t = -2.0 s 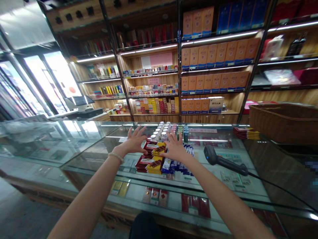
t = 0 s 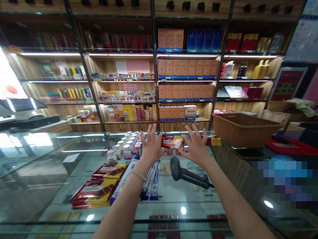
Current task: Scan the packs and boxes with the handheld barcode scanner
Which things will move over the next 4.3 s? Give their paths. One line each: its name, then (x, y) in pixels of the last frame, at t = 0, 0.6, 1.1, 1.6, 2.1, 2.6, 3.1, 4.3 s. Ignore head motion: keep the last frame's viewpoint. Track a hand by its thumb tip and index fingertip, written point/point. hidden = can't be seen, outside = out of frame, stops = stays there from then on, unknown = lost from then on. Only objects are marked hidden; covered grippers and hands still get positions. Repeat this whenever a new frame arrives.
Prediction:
red and yellow chocolate bar: (173, 142) (173, 149) (172, 147) (181, 153) (176, 148) (177, 145) (175, 146) (172, 143)
left hand: (167, 148)/(164, 134) (172, 153)/(172, 140) (172, 149)/(170, 137) (180, 157)/(179, 143) (176, 154)/(174, 139) (173, 154)/(167, 131) (171, 155)/(170, 140) (169, 149)/(166, 136)
right hand: (179, 149)/(182, 136) (175, 155)/(178, 141) (183, 147)/(184, 134) (181, 152)/(178, 139) (180, 152)/(181, 138) (182, 151)/(185, 139) (181, 152)/(182, 140) (179, 175)/(181, 154)

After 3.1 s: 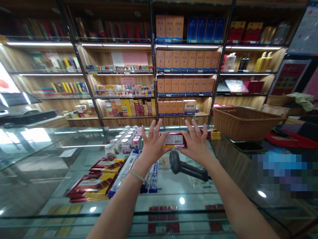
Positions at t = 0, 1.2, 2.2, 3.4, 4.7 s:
red and yellow chocolate bar: (173, 139) (171, 136) (167, 135) stops
black handheld barcode scanner: (185, 167) (185, 167) (189, 154) (187, 158) (179, 168)
left hand: (169, 149)/(169, 134) (167, 143)/(164, 130) (163, 142)/(161, 130) (162, 144)/(160, 129) (165, 142)/(161, 130)
right hand: (179, 146)/(181, 134) (177, 169)/(180, 148) (189, 160)/(189, 154) (188, 165)/(187, 156) (181, 173)/(181, 166)

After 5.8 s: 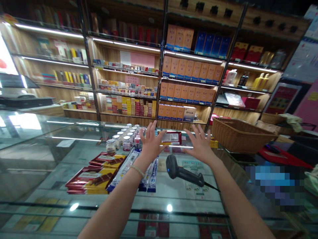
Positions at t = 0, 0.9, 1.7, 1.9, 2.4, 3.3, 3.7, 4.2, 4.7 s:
red and yellow chocolate bar: (170, 138) (174, 140) (175, 142) (174, 142) (175, 142) (177, 139) (178, 138) (181, 136) (210, 142)
left hand: (166, 146)/(165, 132) (167, 147)/(167, 131) (177, 146)/(172, 146) (176, 146)/(172, 147) (172, 142)/(170, 146) (167, 137)/(164, 129) (169, 145)/(167, 132) (169, 142)/(169, 133) (199, 149)/(196, 139)
right hand: (183, 148)/(185, 130) (181, 147)/(183, 135) (177, 150)/(177, 138) (174, 152)/(175, 139) (173, 150)/(174, 135) (184, 145)/(187, 135) (185, 145)/(189, 135) (188, 142)/(190, 132) (216, 149)/(217, 137)

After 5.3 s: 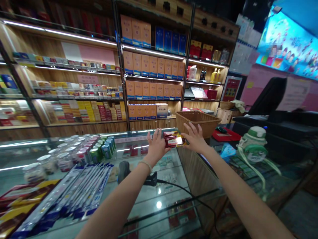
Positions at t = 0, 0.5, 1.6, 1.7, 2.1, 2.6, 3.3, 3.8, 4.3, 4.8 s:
red and yellow chocolate bar: (173, 140) (173, 143) (173, 145) (174, 149) stops
left hand: (169, 147)/(164, 142) (169, 149)/(166, 141) (170, 151)/(167, 141) (171, 153)/(169, 142) (172, 154)/(169, 148) (173, 153)/(170, 146) (173, 154)/(170, 143) (170, 152)/(166, 141) (159, 150)/(156, 138) (140, 151)/(140, 139)
right hand: (184, 145)/(182, 135) (181, 147)/(179, 139) (181, 148)/(179, 141) (180, 149)/(180, 144) (178, 151)/(180, 147) (178, 149)/(180, 144) (178, 149)/(179, 142) (177, 151)/(177, 141) (170, 147)/(170, 138) (153, 148)/(154, 139)

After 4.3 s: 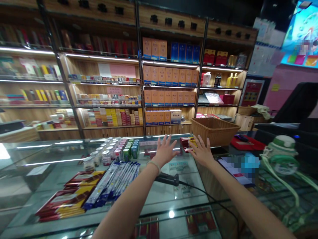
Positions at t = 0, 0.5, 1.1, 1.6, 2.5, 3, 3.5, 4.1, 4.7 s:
red and yellow chocolate bar: (64, 201) (64, 201) (64, 201) (64, 201) (64, 201) (82, 205) (83, 204) (83, 194) (114, 165)
left hand: (179, 152)/(176, 141) (164, 152)/(163, 141) (141, 163)/(141, 153) (109, 172)/(111, 161) (52, 199)/(57, 183) (51, 227)/(65, 194) (49, 229)/(61, 200) (49, 222)/(53, 193) (96, 180)/(91, 164)
right hand: (189, 150)/(189, 142) (174, 150)/(174, 142) (155, 160)/(157, 152) (137, 170)/(140, 160) (80, 207)/(94, 185) (69, 221)/(90, 192) (67, 223)/(89, 196) (75, 212)/(88, 187) (117, 176)/(120, 160)

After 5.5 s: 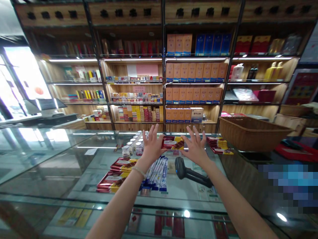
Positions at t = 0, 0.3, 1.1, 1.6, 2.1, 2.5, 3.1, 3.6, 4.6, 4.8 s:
red and yellow chocolate bar: (173, 142) (180, 139) (184, 143) (182, 142) (182, 143) (185, 143) stops
right hand: (180, 149)/(182, 138) (187, 145)/(188, 134) (188, 149)/(189, 138) (187, 150)/(190, 134) (185, 153)/(185, 138) (184, 150)/(187, 138) (185, 150)/(186, 140) (184, 150)/(189, 135) (191, 148)/(193, 137) (192, 148)/(194, 137)

